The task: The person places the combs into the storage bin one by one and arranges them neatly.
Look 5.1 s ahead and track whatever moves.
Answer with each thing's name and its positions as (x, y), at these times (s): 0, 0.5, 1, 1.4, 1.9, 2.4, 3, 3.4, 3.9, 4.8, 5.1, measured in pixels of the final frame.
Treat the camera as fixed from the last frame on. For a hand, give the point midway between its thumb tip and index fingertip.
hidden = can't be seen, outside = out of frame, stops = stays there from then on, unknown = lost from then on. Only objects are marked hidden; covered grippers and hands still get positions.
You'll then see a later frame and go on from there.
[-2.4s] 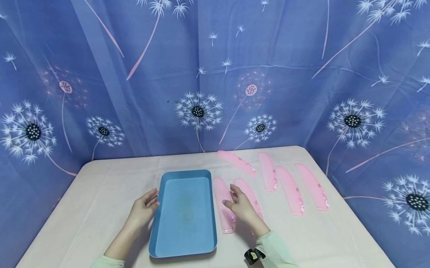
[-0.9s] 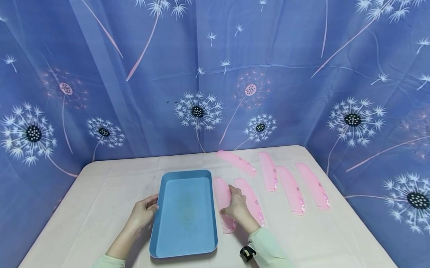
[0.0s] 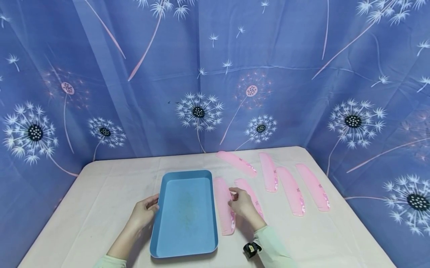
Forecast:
pink plastic comb: (224, 205) (225, 203) (226, 198) (222, 195) (210, 197) (199, 202) (186, 208) (179, 213) (176, 214) (170, 213) (169, 213)
right hand: (232, 196) (234, 193) (235, 189) (231, 186) (220, 188) (208, 192) (195, 198) (188, 203) (185, 207) (181, 209) (180, 208)

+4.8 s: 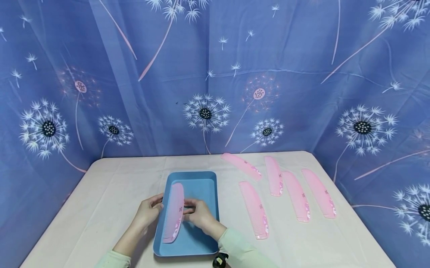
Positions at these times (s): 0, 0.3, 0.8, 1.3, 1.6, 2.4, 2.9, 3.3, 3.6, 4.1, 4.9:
right hand: (185, 209) (185, 208) (191, 200) (212, 186) (227, 183) (255, 187) (260, 194) (260, 198) (259, 201) stops

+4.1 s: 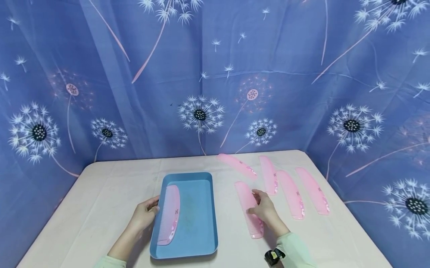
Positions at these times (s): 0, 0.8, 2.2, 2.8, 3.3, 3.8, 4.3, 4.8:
pink plastic comb: (249, 208) (249, 208) (235, 199) (226, 195) (214, 196) (201, 199) (192, 203) (188, 209)
right hand: (253, 202) (251, 201) (245, 190) (235, 185) (224, 186) (211, 188) (200, 191) (196, 196)

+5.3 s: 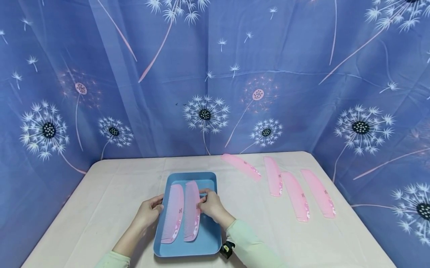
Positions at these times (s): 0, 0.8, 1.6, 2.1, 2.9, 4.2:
right hand: (201, 199) (201, 199) (202, 200) (202, 201) (207, 187) (240, 163)

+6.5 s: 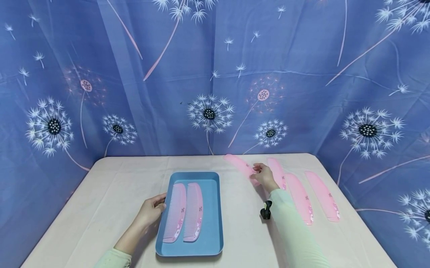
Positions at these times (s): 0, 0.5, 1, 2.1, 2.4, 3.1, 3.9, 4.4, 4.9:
pink plastic comb: (243, 167) (242, 169) (242, 169) (238, 174) (235, 172) (225, 173) (213, 180) (202, 186) (195, 193)
right hand: (255, 172) (252, 172) (251, 171) (247, 172) (244, 171) (234, 173) (222, 178) (212, 183) (204, 189)

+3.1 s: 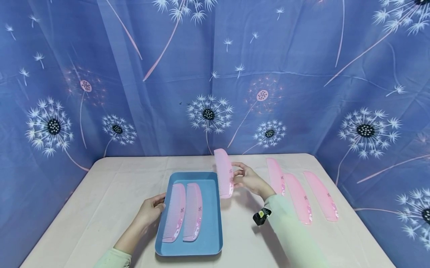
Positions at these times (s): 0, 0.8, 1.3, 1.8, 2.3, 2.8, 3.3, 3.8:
pink plastic comb: (224, 173) (212, 180) (202, 186) (195, 193) (187, 199) (184, 205) (182, 207) (178, 210)
right hand: (233, 173) (221, 178) (211, 183) (204, 189) (195, 196) (192, 201) (189, 205) (188, 208)

